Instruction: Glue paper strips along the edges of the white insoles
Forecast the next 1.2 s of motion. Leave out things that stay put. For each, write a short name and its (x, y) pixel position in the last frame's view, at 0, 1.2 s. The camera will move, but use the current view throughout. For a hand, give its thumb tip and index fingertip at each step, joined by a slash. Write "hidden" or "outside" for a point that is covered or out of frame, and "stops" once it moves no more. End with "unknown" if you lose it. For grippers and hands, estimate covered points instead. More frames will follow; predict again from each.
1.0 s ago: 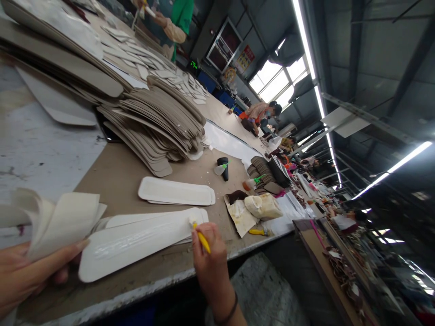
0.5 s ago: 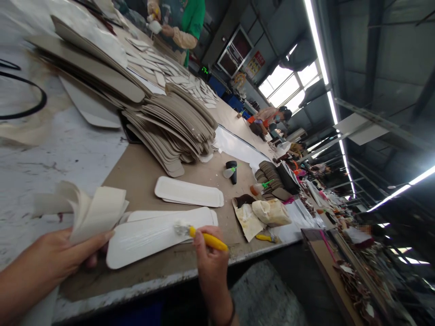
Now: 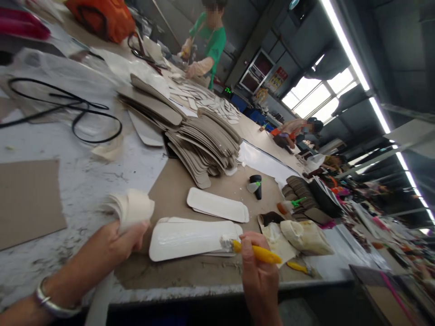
yellow-handled glue brush: (250, 250) (198, 236)
right hand: (245, 240)/(236, 241) (186, 250)/(192, 257)

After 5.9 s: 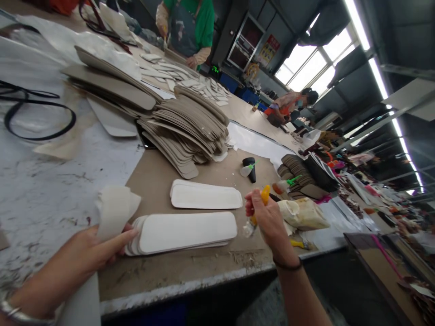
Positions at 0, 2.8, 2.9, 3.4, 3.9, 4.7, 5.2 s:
yellow-handled glue brush: (258, 210) (160, 238) (159, 240) (196, 242) (184, 227) (168, 224) (166, 226)
bundle of paper strips: (107, 231) (102, 254) (101, 254) (94, 267) (105, 255) (105, 248) (110, 238)
translucent paper strip: hidden hidden hidden (150, 251) (181, 248) (186, 242) (184, 237)
left hand: (140, 232)/(125, 244) (133, 258)/(136, 251) (129, 259)/(138, 245) (129, 252)/(136, 240) (139, 242)/(133, 250) (139, 236)/(135, 241) unknown
right hand: (253, 189)/(244, 199) (120, 243)/(131, 241) (129, 236)/(135, 243) (186, 211)/(186, 213) (166, 238)/(182, 249) (157, 242)/(170, 232) (155, 247)/(169, 229)

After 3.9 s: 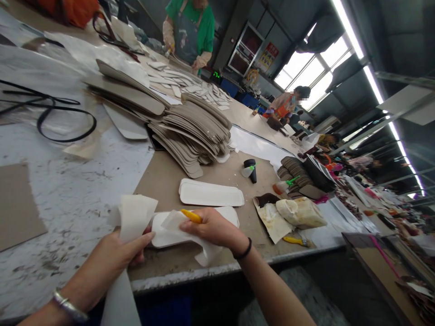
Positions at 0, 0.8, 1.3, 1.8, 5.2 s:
yellow-handled glue brush: (196, 218) (179, 218) (177, 219) (211, 212) (241, 224)
bundle of paper strips: (129, 240) (129, 234) (132, 226) (134, 219) (99, 229)
white insole: (193, 228) (193, 228) (193, 228) (193, 228) (179, 222)
translucent paper strip: (194, 235) (196, 234) (194, 229) (192, 225) (179, 219)
right hand: (181, 226)/(194, 236) (171, 232)/(181, 226) (169, 237)/(179, 223) (201, 226)/(207, 221) (228, 212)/(232, 221)

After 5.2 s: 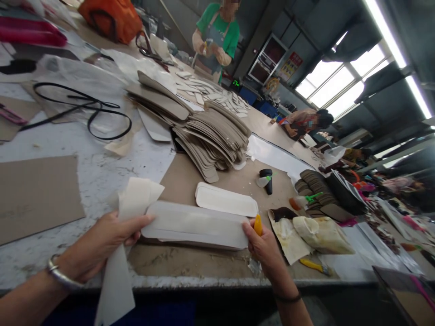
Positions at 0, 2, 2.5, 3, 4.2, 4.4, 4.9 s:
yellow-handled glue brush: (257, 237) (262, 244) (279, 221) (264, 233) (261, 240) (261, 242) (215, 259)
bundle of paper strips: (128, 222) hidden hidden (147, 223) stops
white insole: (196, 225) (184, 231) (224, 204) stops
translucent paper strip: (196, 223) (189, 229) (227, 203) hidden hidden hidden hidden
right hand: (244, 222)/(247, 232) (248, 231)/(246, 233) (266, 205)/(274, 215) (280, 217)/(259, 222) (259, 232)/(257, 237) (254, 236)/(251, 239) (216, 253)/(213, 254)

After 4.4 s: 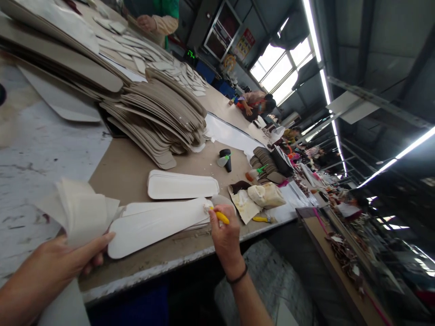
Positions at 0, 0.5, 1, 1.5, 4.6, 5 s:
yellow-handled glue brush: (218, 215) (172, 243) (233, 199) (209, 218) (169, 217) (128, 220)
bundle of paper strips: (83, 226) (79, 228) (75, 228) (71, 237) (40, 247) (54, 250)
translucent paper strip: (222, 201) (222, 201) (223, 212) (201, 239) (177, 242) (154, 237)
left hand: (112, 235)/(96, 255) (112, 234)/(95, 253) (107, 230)/(92, 250) (111, 228)/(97, 250) (92, 235)/(82, 250) (102, 238)/(87, 253)
right hand: (211, 211)/(210, 214) (172, 238)/(170, 239) (229, 199)/(231, 198) (197, 223)/(199, 229) (153, 230)/(168, 232) (117, 239)/(135, 235)

